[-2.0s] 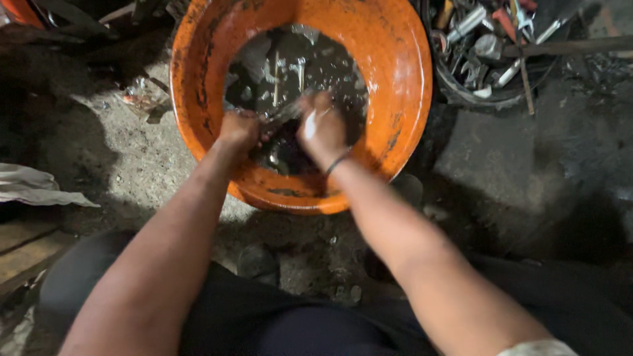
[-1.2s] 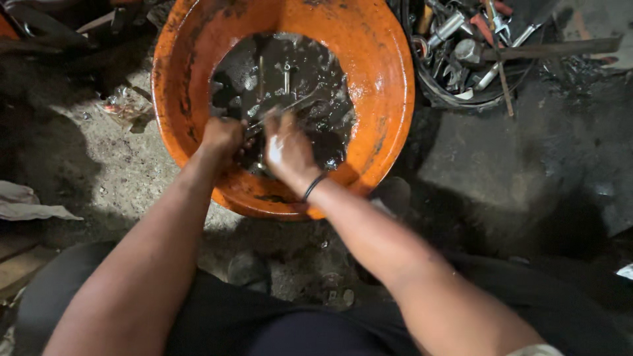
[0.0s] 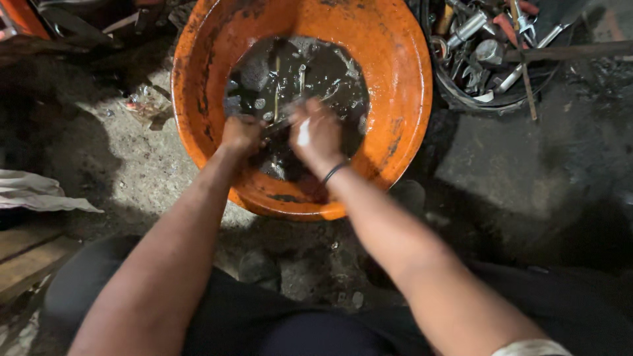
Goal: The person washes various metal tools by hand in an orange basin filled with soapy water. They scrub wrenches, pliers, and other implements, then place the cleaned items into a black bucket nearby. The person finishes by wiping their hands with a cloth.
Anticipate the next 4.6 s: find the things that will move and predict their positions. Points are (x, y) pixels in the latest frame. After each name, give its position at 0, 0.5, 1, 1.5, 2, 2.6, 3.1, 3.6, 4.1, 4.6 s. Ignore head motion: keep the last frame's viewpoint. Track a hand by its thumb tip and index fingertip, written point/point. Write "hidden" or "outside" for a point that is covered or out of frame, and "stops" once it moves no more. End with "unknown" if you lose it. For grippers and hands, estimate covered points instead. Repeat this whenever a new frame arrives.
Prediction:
long steel wrench: (282, 122) (311, 114) (295, 75) (310, 65) (314, 69) (258, 45) (244, 84) (250, 91) (271, 89) (287, 100)
dark wet scrubbing rag: (300, 107) (343, 89) (345, 43) (339, 61) (418, 49) (306, 153) (294, 161) (291, 143) (269, 55) (290, 38)
left hand: (264, 122)/(264, 129) (288, 141)/(285, 134) (284, 98)/(276, 96) (313, 86)/(307, 91) (312, 85)/(298, 87) (266, 50)/(266, 50) (251, 34)/(256, 59) (248, 48)/(250, 48) (278, 74)/(287, 63) (285, 118)/(280, 115)
right hand: (303, 111)/(300, 109) (350, 79)/(358, 80) (346, 47)/(358, 22) (354, 59)/(347, 51) (447, 25)/(435, 22) (309, 161)/(309, 141) (312, 164)/(304, 160) (296, 152)/(293, 149) (239, 66)/(236, 62) outside/(286, 26)

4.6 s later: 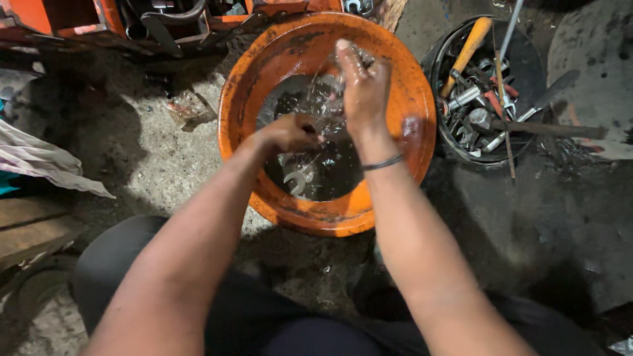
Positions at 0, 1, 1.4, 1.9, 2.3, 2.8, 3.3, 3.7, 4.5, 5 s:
long steel wrench: (324, 129) (334, 157) (342, 68) (398, 9) outside outside hidden hidden hidden hidden
dark wet scrubbing rag: (348, 79) (356, 115) (356, 115) (356, 115) (356, 115) (356, 115) (356, 136) (354, 158) (304, 152) (299, 157)
double open-ended steel wrench: (302, 174) (302, 174) (302, 174) (302, 174) (313, 158) (326, 139) (338, 121) (340, 130) (325, 136) (327, 139)
left hand: (319, 143)/(314, 140) (299, 162)/(298, 160) (318, 107)/(308, 112) (321, 131)/(303, 87) (312, 153)/(299, 98) (315, 155)/(301, 113) (326, 148)/(323, 144) (331, 150)/(326, 148) (298, 122)/(310, 148) (293, 118)/(315, 153)
right hand: (344, 48)/(348, 70) (375, 106)/(380, 117) (389, 95)/(370, 101) (378, 35)/(372, 42) outside outside (353, 146)/(358, 135) (356, 170)/(360, 157) (305, 166)/(302, 151) (304, 168)/(301, 152)

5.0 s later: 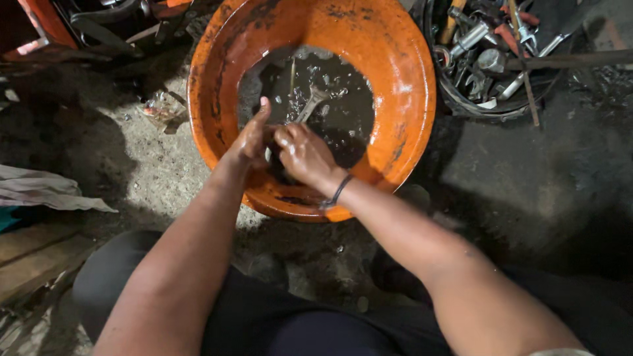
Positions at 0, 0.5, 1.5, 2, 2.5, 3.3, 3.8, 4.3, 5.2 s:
dark wet scrubbing rag: (277, 140) (305, 122) (355, 89) (341, 120) (314, 93) (357, 81) (348, 68) (327, 39) (327, 39)
double open-ended steel wrench: (304, 116) (304, 118) (299, 132) (284, 123) (293, 135) (298, 121) (317, 72) outside hidden
left hand: (264, 98)/(300, 131) (276, 116)/(286, 136) (290, 153)/(287, 147) (272, 115)/(287, 132) (276, 115)/(290, 139) (281, 132)/(289, 135) (317, 101)/(316, 113) (295, 145)/(267, 95) (281, 123)/(271, 101)
right hand: (285, 151)/(278, 134) (294, 130)/(290, 123) (347, 108)/(353, 85) (331, 126)/(333, 120) (309, 112)/(313, 92) (348, 92)/(365, 83) (319, 85)/(308, 100) outside (328, 80)/(333, 52)

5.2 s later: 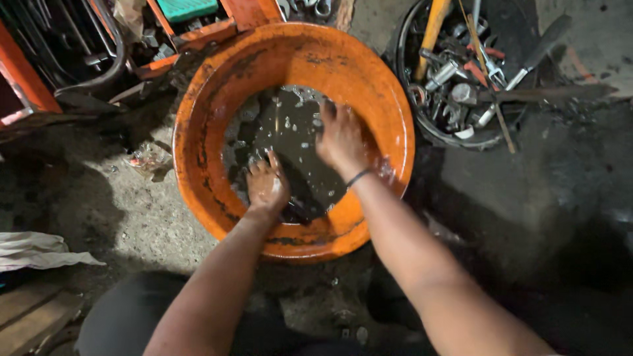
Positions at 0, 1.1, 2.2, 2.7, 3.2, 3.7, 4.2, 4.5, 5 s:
dark wet scrubbing rag: (322, 124) (323, 159) (345, 142) (351, 135) (320, 174) (271, 181) (319, 141) (347, 124) (315, 143)
long steel socket bar: (277, 129) (329, 142) (332, 167) (295, 149) (295, 151) (297, 145) (318, 161) (329, 170) (321, 115)
left hand: (279, 172)/(268, 151) (322, 187)/(318, 181) (326, 173)/(330, 195) (291, 169)/(297, 164) (269, 141)/(298, 146) (252, 134)/(299, 148) (306, 181)/(304, 182) (329, 191)/(320, 198) (313, 163)/(309, 157)
right hand: (323, 132)/(325, 107) (333, 121)/(344, 115) (365, 111)/(345, 123) (335, 153)/(340, 132) (322, 178)/(324, 166) (277, 175)/(271, 159) (308, 144)/(325, 133) (341, 127)/(341, 118) (323, 131)/(318, 134)

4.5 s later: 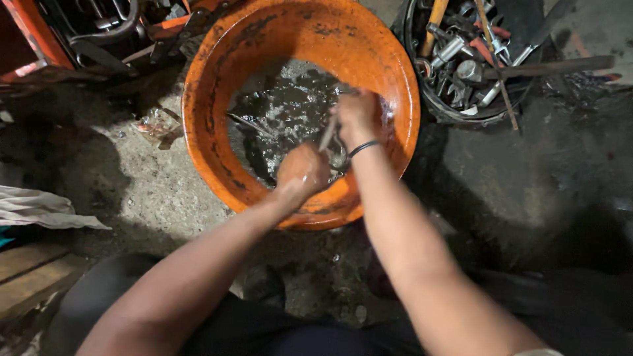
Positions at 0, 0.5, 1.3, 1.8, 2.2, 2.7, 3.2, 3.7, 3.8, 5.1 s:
dark wet scrubbing rag: (348, 93) (316, 113) (316, 113) (316, 113) (316, 113) (325, 133) (337, 118) (296, 106) (301, 100) (340, 109)
long steel socket bar: (327, 135) (322, 77) outside outside hidden hidden hidden hidden hidden hidden
black-handled screwdriver: (255, 128) (255, 128) (255, 128) (255, 128) (255, 128) (246, 136) (301, 146) (297, 171) (296, 174) (265, 138)
left hand: (325, 155)/(316, 163) (311, 125)/(307, 120) (288, 157)/(270, 103) (267, 139)/(266, 116) (272, 124)/(267, 111) (280, 133)/(280, 134) (284, 112)/(288, 109) (291, 117)/(293, 123) (292, 123)/(300, 127) (261, 93)/(279, 108)
right hand: (342, 96)/(343, 87) (323, 95)/(318, 98) (347, 12)/outside outside (315, 10)/(312, 14) (331, 136)/(330, 123) (337, 129)/(339, 110) (288, 110)/(298, 97) (291, 102)/(304, 88) (334, 130)/(341, 108)

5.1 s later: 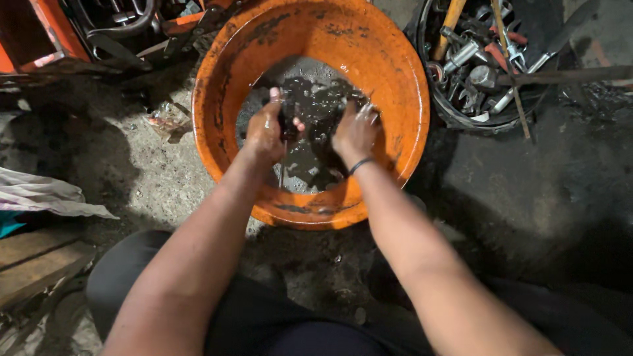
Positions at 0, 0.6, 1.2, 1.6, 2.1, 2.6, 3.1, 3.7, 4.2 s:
dark wet scrubbing rag: (351, 105) (341, 123) (316, 118) (317, 116) (344, 125) (303, 126) (301, 140) (317, 135) (326, 132)
black-handled screwdriver: (284, 129) (266, 102) (292, 135) (296, 136) (278, 109) (288, 133) (311, 117) (305, 125) (301, 132)
left hand: (273, 87)/(290, 102) (249, 74)/(257, 84) (287, 110)/(295, 119) (289, 134)/(293, 127) (264, 108)/(270, 116) (287, 122)/(294, 135) (291, 120)/(305, 129) (306, 123)/(306, 157) (291, 140)/(300, 144)
right hand: (345, 126)/(351, 104) (334, 131)/(342, 119) (307, 128)/(311, 120) (319, 111)/(323, 112) (339, 134)/(344, 119) (299, 133)/(304, 120) (298, 136)/(298, 134) (324, 121)/(314, 121) (326, 142)/(331, 126)

